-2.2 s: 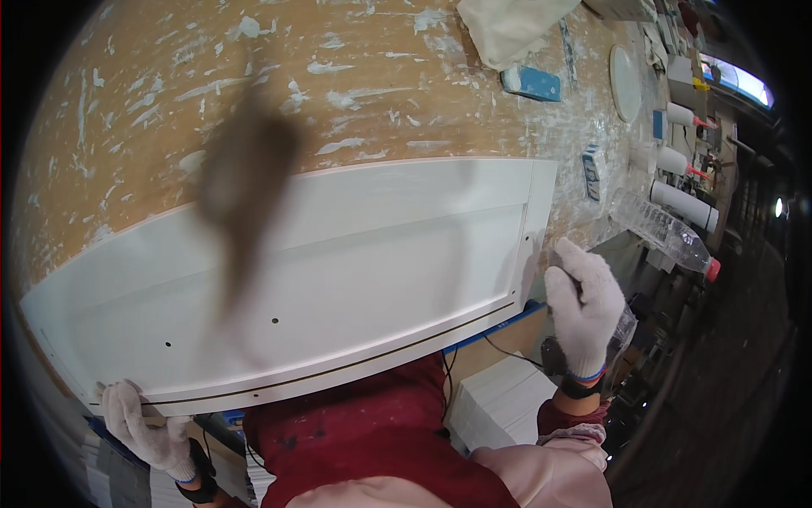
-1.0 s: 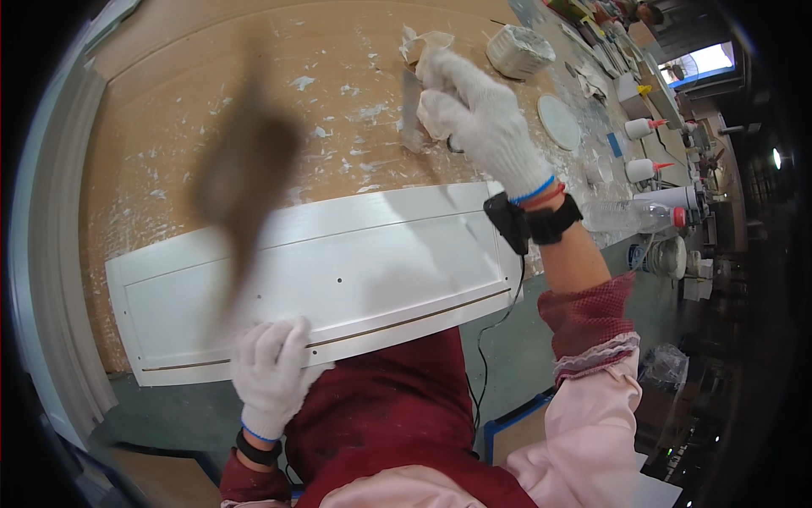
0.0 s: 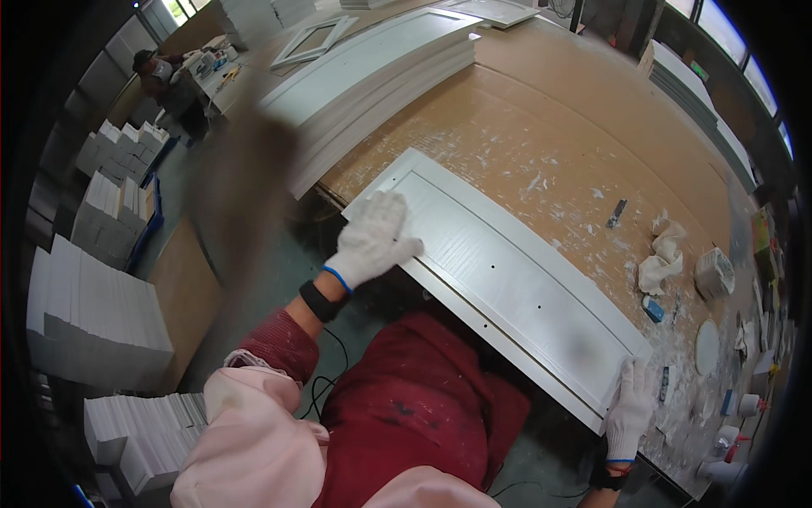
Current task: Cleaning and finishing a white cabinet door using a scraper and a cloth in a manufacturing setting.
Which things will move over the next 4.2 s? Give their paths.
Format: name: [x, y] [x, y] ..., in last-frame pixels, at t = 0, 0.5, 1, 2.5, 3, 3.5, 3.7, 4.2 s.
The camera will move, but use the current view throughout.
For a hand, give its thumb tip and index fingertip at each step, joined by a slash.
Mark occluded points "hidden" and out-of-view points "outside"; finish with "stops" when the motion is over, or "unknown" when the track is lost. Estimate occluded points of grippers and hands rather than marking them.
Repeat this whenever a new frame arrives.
white cabinet door: [510, 287] [501, 278] [514, 298] [529, 292] [538, 314] [539, 307] stops
blue scraper block: [652, 309] [652, 309] [652, 309] [659, 356] [664, 422] [717, 396] hidden hidden
left hand: [417, 252]/[404, 203] [352, 257]/[344, 204] [346, 263]/[336, 207] [499, 343]/[522, 323] [578, 325]/[609, 298] [584, 319]/[604, 297] stops
right hand: [627, 387]/[629, 362] [590, 437]/[599, 422] [618, 393]/[632, 364] [645, 360]/[657, 347] [656, 424]/[670, 410] [713, 394]/[720, 391] [708, 415]/[712, 416] [703, 417]/[704, 420]

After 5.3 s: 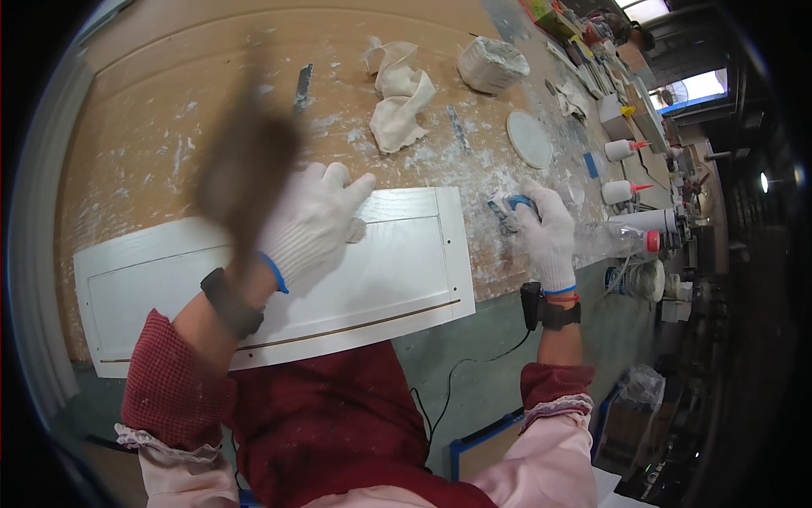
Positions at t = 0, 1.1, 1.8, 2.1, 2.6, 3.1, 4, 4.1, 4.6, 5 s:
blue scraper block: [519, 204] [463, 195] [462, 211] [459, 209] [463, 224] [463, 235] [493, 186] [482, 180] [473, 171] [471, 173]
right hand: [521, 205]/[525, 179] [454, 194]/[454, 171] [455, 207]/[453, 185] [452, 207]/[449, 186] [457, 224]/[454, 201] [456, 235]/[451, 210] [482, 187]/[484, 172] [471, 179]/[472, 164] [466, 171]/[461, 154] [463, 177]/[454, 158]

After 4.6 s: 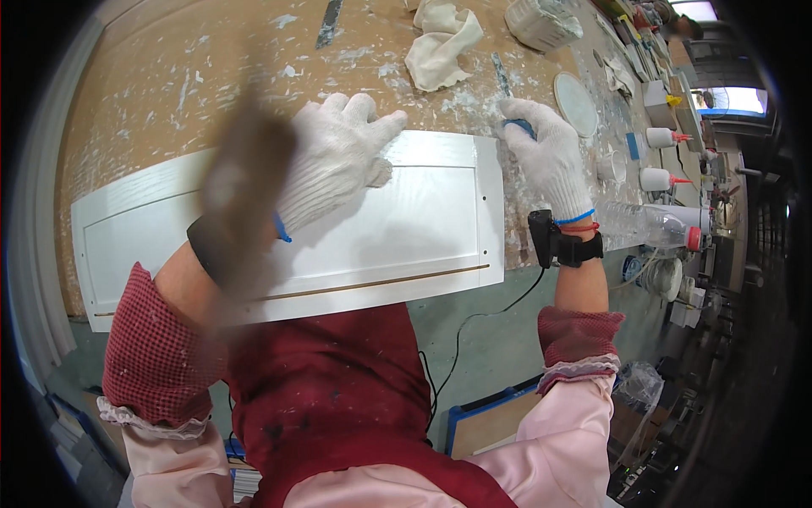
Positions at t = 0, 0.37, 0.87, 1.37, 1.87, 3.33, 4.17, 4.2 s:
blue scraper block: [518, 128] [515, 130] [502, 126] [498, 164] [523, 286] [502, 191] [519, 248] [516, 250]
right hand: [509, 126]/[505, 108] [506, 133]/[497, 111] [488, 128]/[483, 104] [491, 165]/[484, 147] [515, 285]/[520, 259] [491, 188]/[494, 164] [503, 249]/[506, 223] [502, 253]/[505, 227]

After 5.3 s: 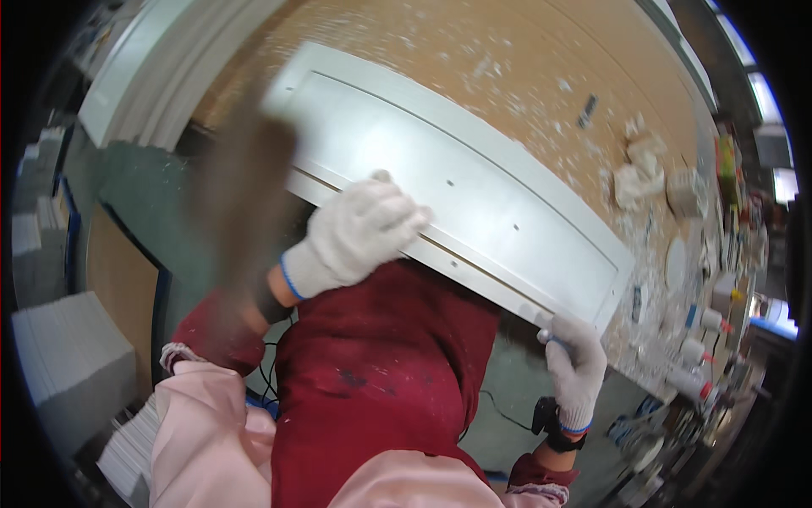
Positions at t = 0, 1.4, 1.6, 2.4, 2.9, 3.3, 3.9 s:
white cabinet door: [467, 201] [466, 172] [442, 170] [480, 166] [465, 166] [436, 163] [410, 159]
blue scraper block: [553, 338] [258, 150] [256, 147] [260, 144] [284, 112] [383, 102] [452, 75]
left hand: [395, 234]/[419, 221] [497, 262]/[500, 251] [473, 252]/[487, 254] [506, 245]/[507, 242] [499, 243]/[494, 240] [456, 242]/[460, 229] [403, 316]/[397, 300]
right hand: [550, 345]/[554, 324] [256, 161]/[241, 139] [252, 159]/[240, 138] [263, 155]/[245, 136] [277, 129]/[268, 101] [367, 117]/[372, 87] [430, 89]/[444, 65]

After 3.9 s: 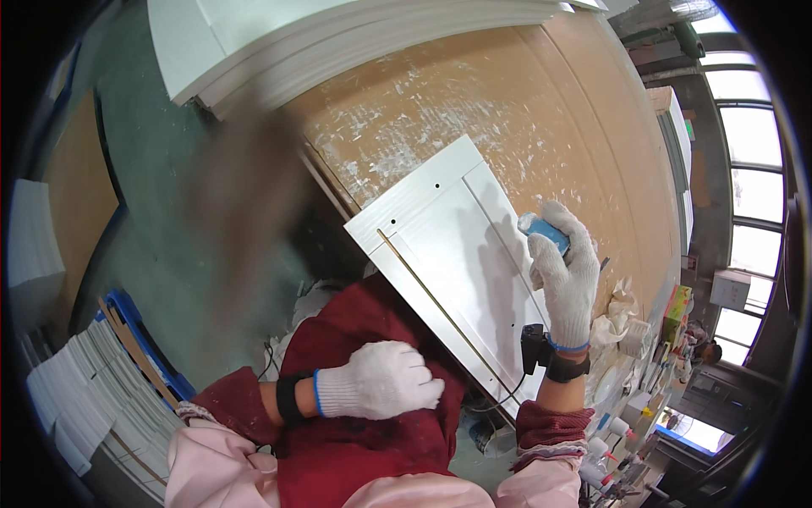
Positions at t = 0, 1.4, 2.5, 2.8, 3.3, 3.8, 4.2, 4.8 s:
white cabinet door: [480, 279] [471, 278] [472, 272] [467, 278] [480, 296] [498, 320] [485, 312] [474, 309]
blue scraper block: [546, 234] [510, 167] [494, 122] [558, 143] [558, 391] [522, 412] [580, 334] [578, 292]
left hand: [425, 398]/[425, 385] [443, 359]/[463, 333] [445, 355]/[463, 332] [431, 367]/[451, 343] [353, 362]/[368, 347] [446, 376]/[485, 357] [453, 370]/[499, 360] [437, 365]/[477, 350]
right hand: [528, 239]/[541, 215] [487, 166]/[500, 151] [473, 122]/[490, 109] [545, 143]/[549, 131] [555, 393]/[559, 374] [520, 417]/[534, 398] [580, 342]/[585, 325] [606, 318]/[631, 302]

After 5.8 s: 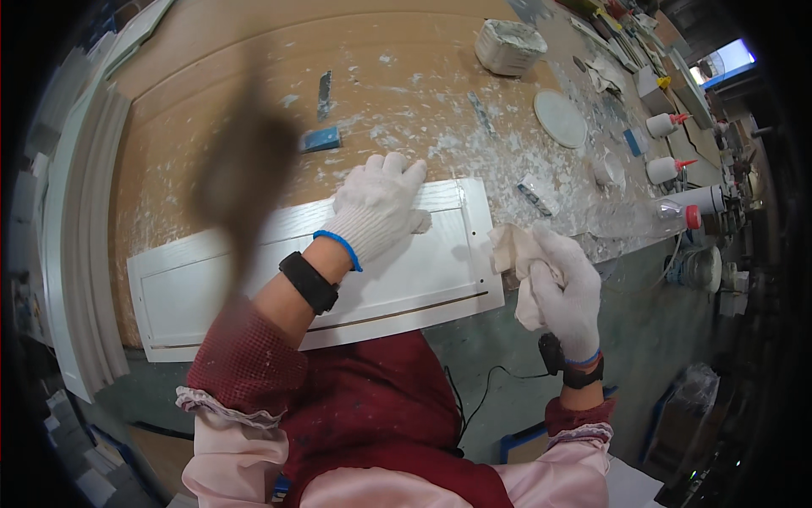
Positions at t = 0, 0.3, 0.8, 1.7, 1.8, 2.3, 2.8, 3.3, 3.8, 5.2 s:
white cabinet door: [320, 269] [319, 270] [319, 279] [328, 281] [327, 282] [332, 278] [341, 274] [341, 273] [343, 273] [334, 267]
off-white cloth: [520, 267] [491, 230] [481, 233] [469, 204] [473, 224] [475, 216] [482, 239] [478, 239] [480, 220] [517, 317]
right hand: [528, 263]/[530, 244] [486, 229]/[477, 207] [480, 232]/[473, 217] [462, 181]/[465, 174] [467, 206]/[471, 201] [462, 184]/[473, 187] [468, 211]/[475, 214] [467, 213]/[473, 213] [466, 191]/[471, 189] [501, 292]/[500, 275]

